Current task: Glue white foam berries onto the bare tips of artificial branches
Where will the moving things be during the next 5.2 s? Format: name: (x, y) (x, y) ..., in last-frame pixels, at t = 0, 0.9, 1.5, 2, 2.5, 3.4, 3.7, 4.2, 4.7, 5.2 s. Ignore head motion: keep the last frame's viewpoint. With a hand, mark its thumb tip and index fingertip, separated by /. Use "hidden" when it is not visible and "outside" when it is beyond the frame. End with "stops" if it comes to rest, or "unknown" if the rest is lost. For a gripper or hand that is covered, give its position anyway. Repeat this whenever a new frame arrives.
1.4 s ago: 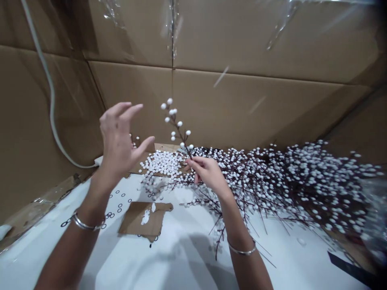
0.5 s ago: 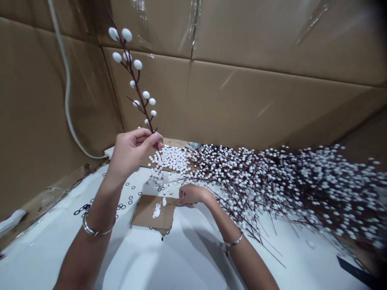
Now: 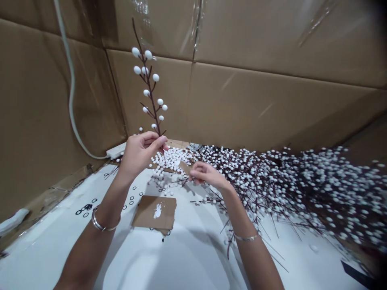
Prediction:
brown branch with white berries: (152, 101) (181, 113) (181, 113) (181, 113) (174, 114) (194, 132) (202, 141) (221, 140) (219, 137) (210, 134)
cardboard glue applicator strip: (184, 167) (195, 147) (195, 147) (195, 148) (184, 168) (177, 203) stops
left hand: (167, 139)/(167, 145) (186, 150)/(182, 156) (186, 150)/(182, 156) (185, 150)/(183, 156) (180, 146)/(180, 152) (191, 158)/(193, 166) (197, 161)/(195, 173) (166, 177)/(166, 179) (174, 164)/(173, 162) (188, 153)/(186, 146)
right hand: (190, 173)/(193, 174) (200, 160)/(200, 159) (200, 160)/(200, 159) (199, 160)/(200, 159) (190, 170)/(191, 173) (192, 160)/(186, 158) (195, 160)/(189, 157) (212, 151)/(210, 151) (208, 152)/(206, 155) (199, 157)/(199, 158)

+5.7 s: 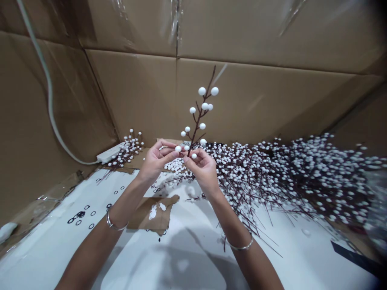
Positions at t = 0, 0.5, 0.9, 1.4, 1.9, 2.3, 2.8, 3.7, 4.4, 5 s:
brown branch with white berries: (195, 131) (196, 131) (194, 131) (188, 129) (186, 129) (192, 132) (159, 112) (172, 116) (185, 126) (185, 127)
cardboard glue applicator strip: (169, 202) (169, 202) (169, 202) (169, 202) (169, 202) (169, 202) (169, 203) (199, 137) (203, 134) (203, 134)
left hand: (179, 153)/(174, 148) (181, 155)/(175, 149) (182, 157)/(175, 151) (181, 157)/(175, 151) (183, 157)/(178, 153) (188, 166)/(187, 164) (169, 149)/(169, 155) (174, 153)/(174, 159) (182, 160)/(182, 165) (182, 160)/(181, 165)
right hand: (184, 158)/(190, 159) (184, 157)/(192, 160) (183, 157)/(192, 160) (184, 156)/(189, 158) (184, 155)/(189, 159) (186, 154)/(186, 157) (173, 196)/(174, 194) (208, 144)/(210, 143) (212, 146)/(210, 139) (213, 145)/(210, 139)

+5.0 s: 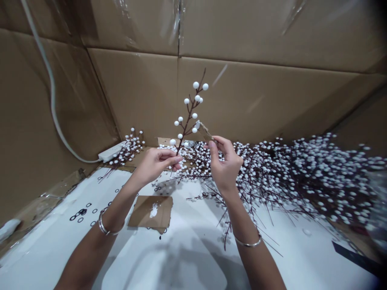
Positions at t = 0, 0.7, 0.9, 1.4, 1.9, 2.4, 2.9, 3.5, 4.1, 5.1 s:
brown branch with white berries: (186, 126) (193, 133) (197, 137) (198, 137) (197, 138) (202, 149) (202, 149) (189, 141) (185, 138) (202, 143)
cardboard glue applicator strip: (204, 132) (228, 124) (229, 124) (228, 126) (237, 124) (247, 123) (245, 124) (220, 137) (168, 203) (170, 202)
left hand: (183, 158)/(182, 164) (185, 163)/(182, 167) (186, 166)/(183, 170) (186, 166)/(183, 171) (185, 167)/(181, 172) (186, 174)/(181, 180) (186, 173)/(182, 179) (176, 166)/(173, 171) (172, 162)/(169, 166) (196, 169)/(193, 173)
right hand: (214, 144)/(212, 138) (233, 141)/(234, 134) (234, 140)/(233, 133) (233, 141)/(232, 133) (243, 139)/(242, 133) (253, 136)/(253, 131) (250, 137)/(249, 132) (227, 142)/(224, 142) (171, 195)/(173, 198) (201, 145)/(201, 144)

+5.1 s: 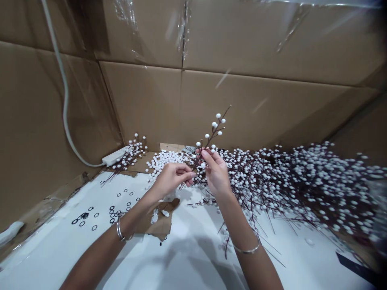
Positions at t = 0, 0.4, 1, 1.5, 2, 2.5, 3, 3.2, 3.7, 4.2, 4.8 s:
brown branch with white berries: (204, 150) (211, 150) (202, 152) (193, 159) (194, 160) (193, 160) (192, 160) (193, 160) (201, 156) (203, 161) (210, 167)
white foam berry: hidden hidden hidden (180, 153) (182, 153) (183, 154) (183, 154) (184, 156) (195, 148) hidden hidden
left hand: (197, 174)/(195, 178) (169, 170)/(168, 172) (175, 162)/(176, 160) (179, 152)/(178, 150) (182, 154)/(180, 152) (183, 155)/(181, 153) (184, 155)/(181, 154) (185, 157)/(182, 155) (195, 176)/(198, 173) (194, 179)/(193, 183) (169, 172)/(169, 173)
right hand: (203, 152)/(202, 150) (208, 150)/(207, 150) (199, 153)/(198, 153) (188, 160)/(190, 160) (189, 159)/(190, 161) (189, 160)/(190, 163) (188, 160)/(189, 161) (189, 160)/(189, 162) (198, 154)/(197, 152) (214, 149)/(214, 143) (214, 149)/(214, 148)

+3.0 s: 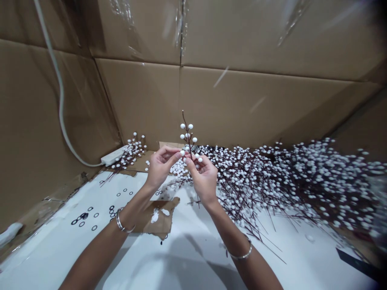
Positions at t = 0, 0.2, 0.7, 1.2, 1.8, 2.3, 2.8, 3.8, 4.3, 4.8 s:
brown branch with white berries: (192, 159) (192, 159) (201, 154) (202, 159) (210, 165) (207, 167) (194, 169) stops
white foam berry: (183, 152) (184, 154) (195, 147) hidden hidden hidden hidden hidden hidden hidden
white foam berry: hidden hidden hidden hidden hidden hidden (177, 149) (184, 152) stops
left hand: (184, 154)/(181, 153) (185, 155)/(182, 154) (195, 175)/(198, 171) (194, 178)/(193, 182) (169, 171)/(169, 172) (169, 171)/(170, 170) (177, 150)/(176, 146) (184, 155)/(182, 152) (185, 156)/(182, 153) (186, 155)/(181, 148)
right hand: (188, 159)/(188, 160) (189, 159)/(189, 161) (198, 152)/(197, 150) (214, 147)/(214, 141) (214, 147)/(214, 146) (208, 149)/(208, 149) (189, 158)/(190, 160) stops

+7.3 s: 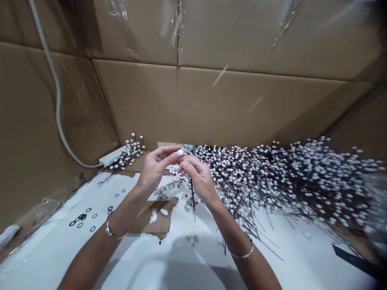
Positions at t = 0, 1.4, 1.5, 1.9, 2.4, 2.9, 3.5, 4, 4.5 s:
brown branch with white berries: (192, 184) (189, 184) (189, 184) (188, 184) (199, 170) (121, 142) (127, 152) stops
white foam berry: (180, 152) (181, 153) (181, 153) (181, 151) (225, 136) (132, 123) hidden hidden hidden
left hand: (180, 154)/(180, 149) (181, 155)/(179, 150) (181, 156)/(179, 151) (179, 154)/(179, 145) (201, 189)/(203, 188) (124, 146)/(115, 151) (165, 170)/(163, 170) (182, 177)/(185, 171) (191, 173)/(190, 166)
right hand: (184, 162)/(181, 174) (185, 161)/(178, 169) (186, 161)/(179, 169) (186, 159)/(178, 166) (222, 145)/(210, 142) (206, 152)/(205, 138) (228, 146)/(227, 143) (249, 145)/(245, 143) (230, 168)/(228, 166)

